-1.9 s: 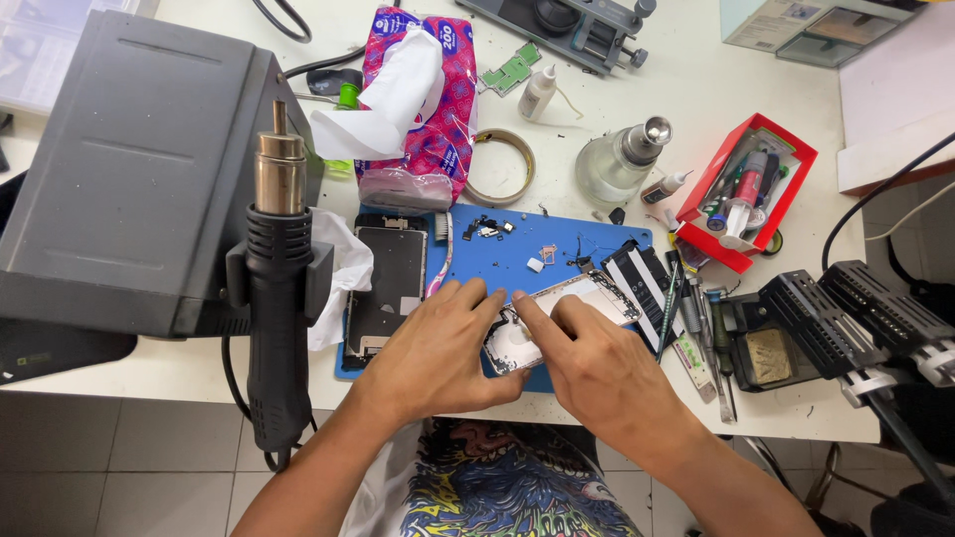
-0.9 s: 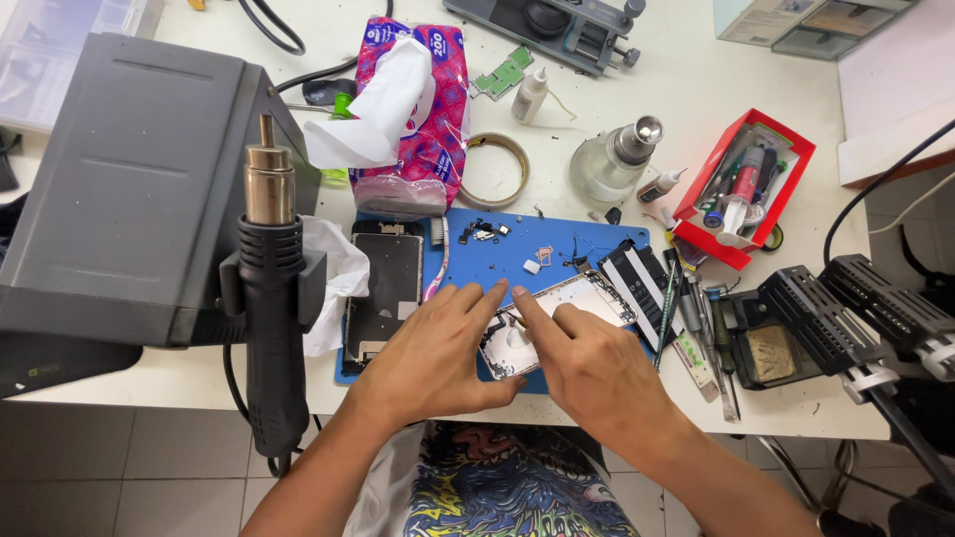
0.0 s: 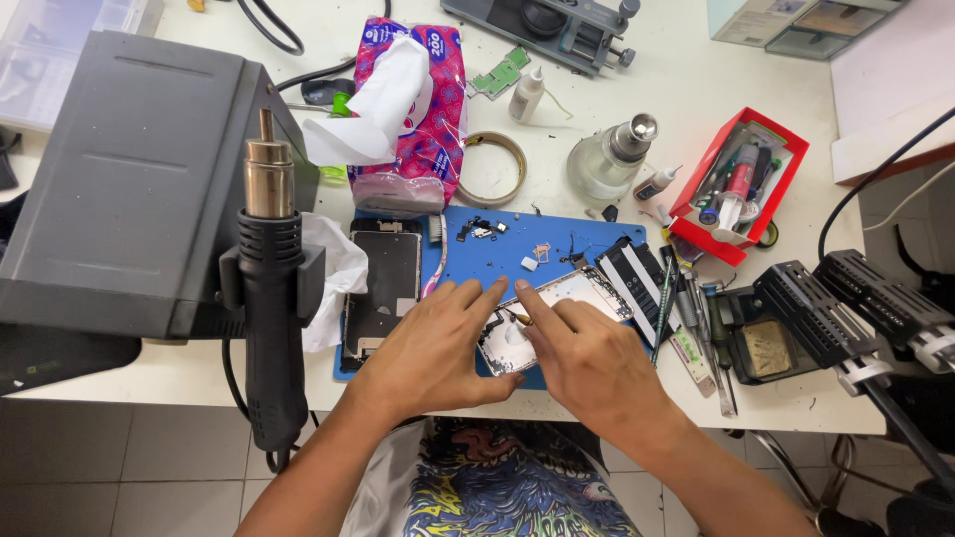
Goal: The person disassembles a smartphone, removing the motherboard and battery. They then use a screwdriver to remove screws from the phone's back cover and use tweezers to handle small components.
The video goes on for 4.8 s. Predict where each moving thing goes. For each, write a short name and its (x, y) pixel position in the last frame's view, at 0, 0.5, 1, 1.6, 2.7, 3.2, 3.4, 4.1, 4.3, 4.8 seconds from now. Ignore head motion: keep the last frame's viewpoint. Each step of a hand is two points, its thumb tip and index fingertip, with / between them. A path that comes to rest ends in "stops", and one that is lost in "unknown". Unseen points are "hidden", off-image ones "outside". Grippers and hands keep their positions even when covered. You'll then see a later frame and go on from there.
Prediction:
gold precision screwdriver: (525, 319) (566, 311) (541, 288) (574, 295) (571, 308) (572, 308) (573, 308) (601, 285) (597, 288) (590, 297)
left hand: (513, 383)/(507, 282) (515, 395)/(494, 309) (512, 406)/(498, 311) (487, 280)/(497, 263) (485, 268)/(505, 280) (489, 269)/(507, 280) (488, 269)/(506, 279) (525, 374)/(496, 285) (524, 414)/(497, 281) (502, 388)/(491, 299)
right hand: (530, 329)/(517, 288) (560, 317)/(556, 289) (537, 293)/(533, 266) (579, 299)/(579, 271) (567, 316)/(576, 283) (569, 315)/(580, 275) (569, 315)/(580, 276) (607, 288)/(603, 281) (604, 288)/(597, 274) (601, 294)/(586, 279)

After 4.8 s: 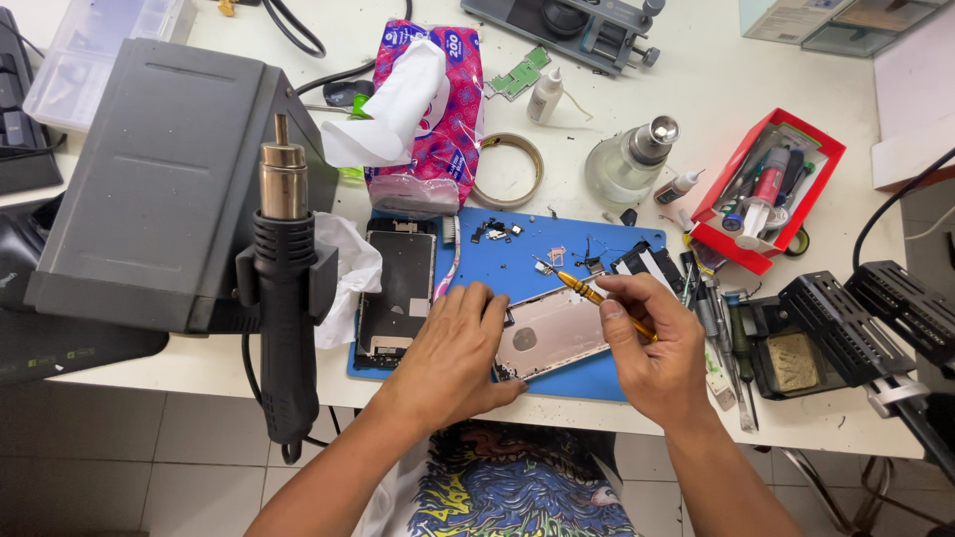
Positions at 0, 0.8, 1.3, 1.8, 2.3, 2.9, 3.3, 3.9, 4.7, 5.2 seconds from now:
gold precision screwdriver: (601, 301) (606, 308) (553, 332) (542, 336) (541, 337) (539, 336) (538, 335) (532, 334) (519, 328) (519, 325)
left hand: (511, 389)/(503, 300) (521, 387)/(505, 298) (527, 370)/(499, 289) (528, 371)/(501, 299) (528, 371)/(501, 284) (530, 371)/(502, 284) (529, 370)/(502, 283) (527, 368)/(505, 282) (526, 373)/(508, 279) (526, 372)/(486, 336)
right hand: (613, 299)/(599, 283) (613, 309)/(605, 294) (560, 343)/(555, 334) (551, 352)/(544, 335) (557, 353)/(542, 336) (554, 353)/(539, 335) (556, 352)/(541, 335) (545, 353)/(536, 336) (531, 346)/(521, 329) (535, 336)/(523, 315)

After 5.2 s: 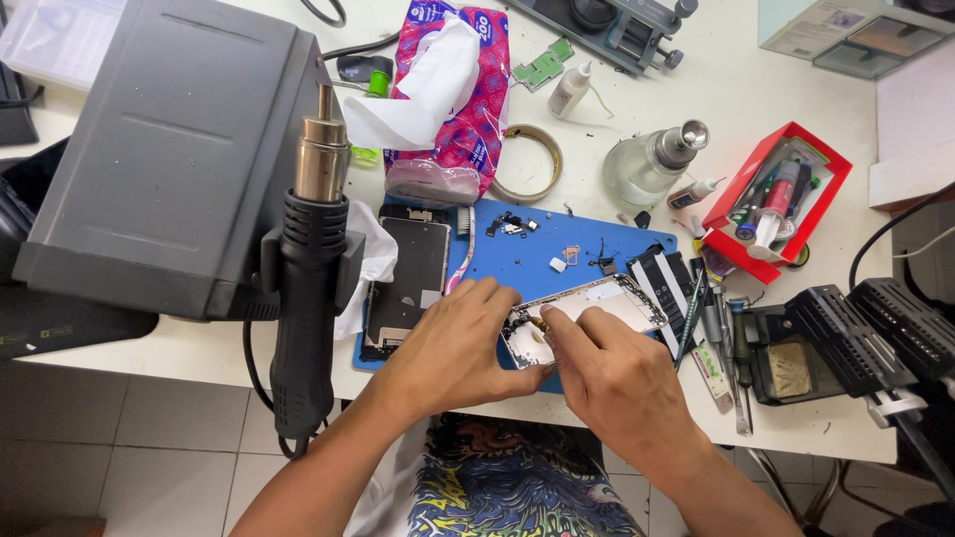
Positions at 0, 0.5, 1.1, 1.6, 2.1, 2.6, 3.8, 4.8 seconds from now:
left hand: (541, 371)/(500, 332) (547, 375)/(501, 337) (545, 376)/(516, 340) (546, 373)/(518, 340) (546, 375)/(514, 341) (546, 376)/(524, 335) (545, 371)/(528, 334) (536, 371)/(512, 342)
right hand: (556, 335)/(545, 314) (562, 329)/(556, 298) (563, 339)/(555, 313) (562, 338)/(544, 312) (566, 347)/(537, 314) (576, 343)/(534, 304) (567, 340)/(528, 300) (544, 340)/(544, 295)

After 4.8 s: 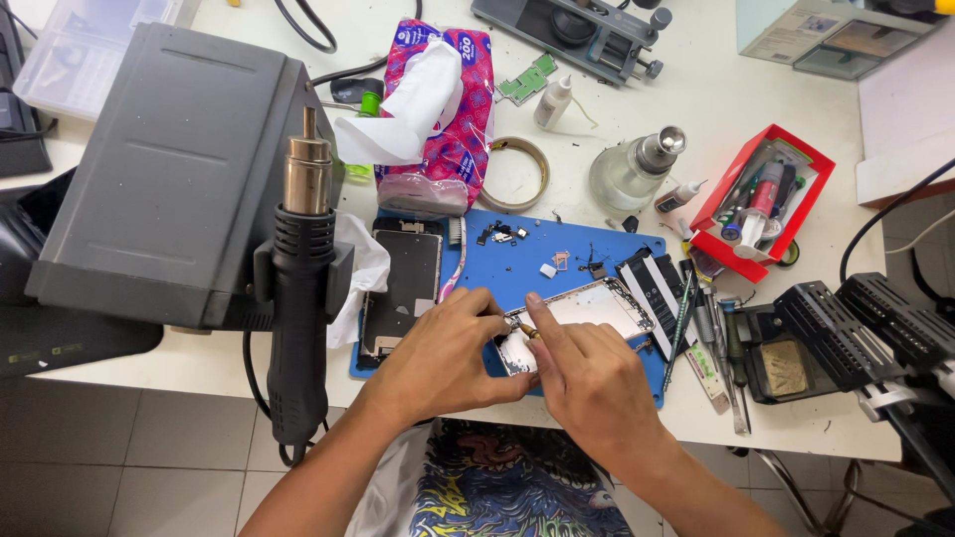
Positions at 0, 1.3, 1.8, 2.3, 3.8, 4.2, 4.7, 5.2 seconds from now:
rose gold phone back cover: (570, 327) (567, 328) (565, 328) (564, 329) (561, 330) (561, 339) (557, 345) (556, 347)
gold precision screwdriver: (534, 334) (536, 333) (581, 333) (571, 330) (570, 326) (620, 315) (602, 329) (610, 322)
left hand: (527, 374)/(504, 346) (531, 377)/(503, 345) (535, 383)/(497, 342) (531, 386)/(501, 338) (529, 384)/(516, 308) (510, 392)/(518, 304) (507, 383)/(512, 321) (501, 342)/(504, 336)
right hand: (534, 343)/(530, 298) (532, 339)/(532, 296) (574, 336)/(576, 297) (571, 336)/(566, 298) (567, 333)/(557, 299) (615, 314)/(620, 285) (597, 329)/(597, 304) (610, 320)/(612, 295)

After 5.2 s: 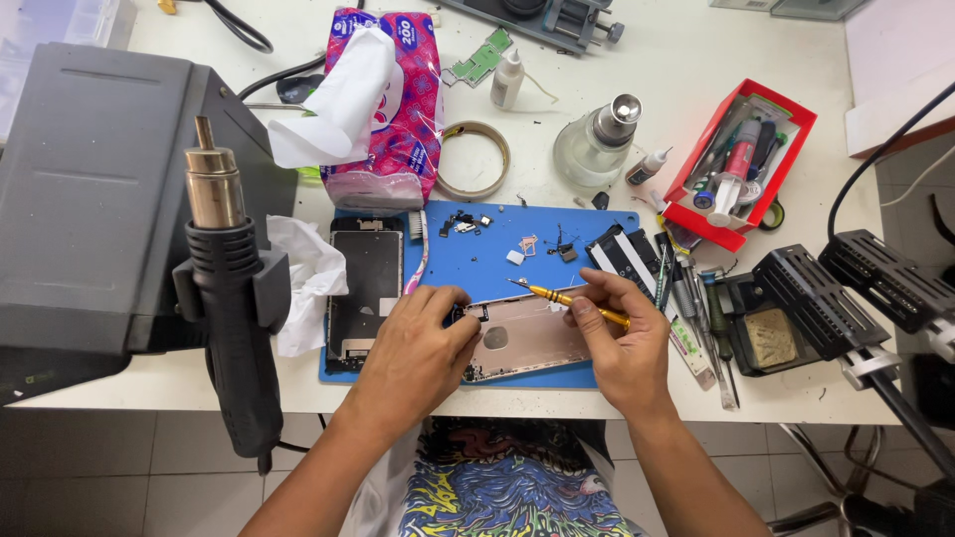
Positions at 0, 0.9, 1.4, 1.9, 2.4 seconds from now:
gold precision screwdriver: (579, 304) (590, 288) (581, 256) (681, 222) (573, 253)
left hand: (472, 334)/(475, 327) (514, 378)/(523, 292) (518, 367)/(519, 290) (523, 259)/(519, 225) (515, 269)/(518, 244)
right hand: (579, 303)/(580, 276) (603, 306)/(607, 273) (605, 279)/(594, 246) (686, 245)/(666, 235) (586, 273)/(576, 256)

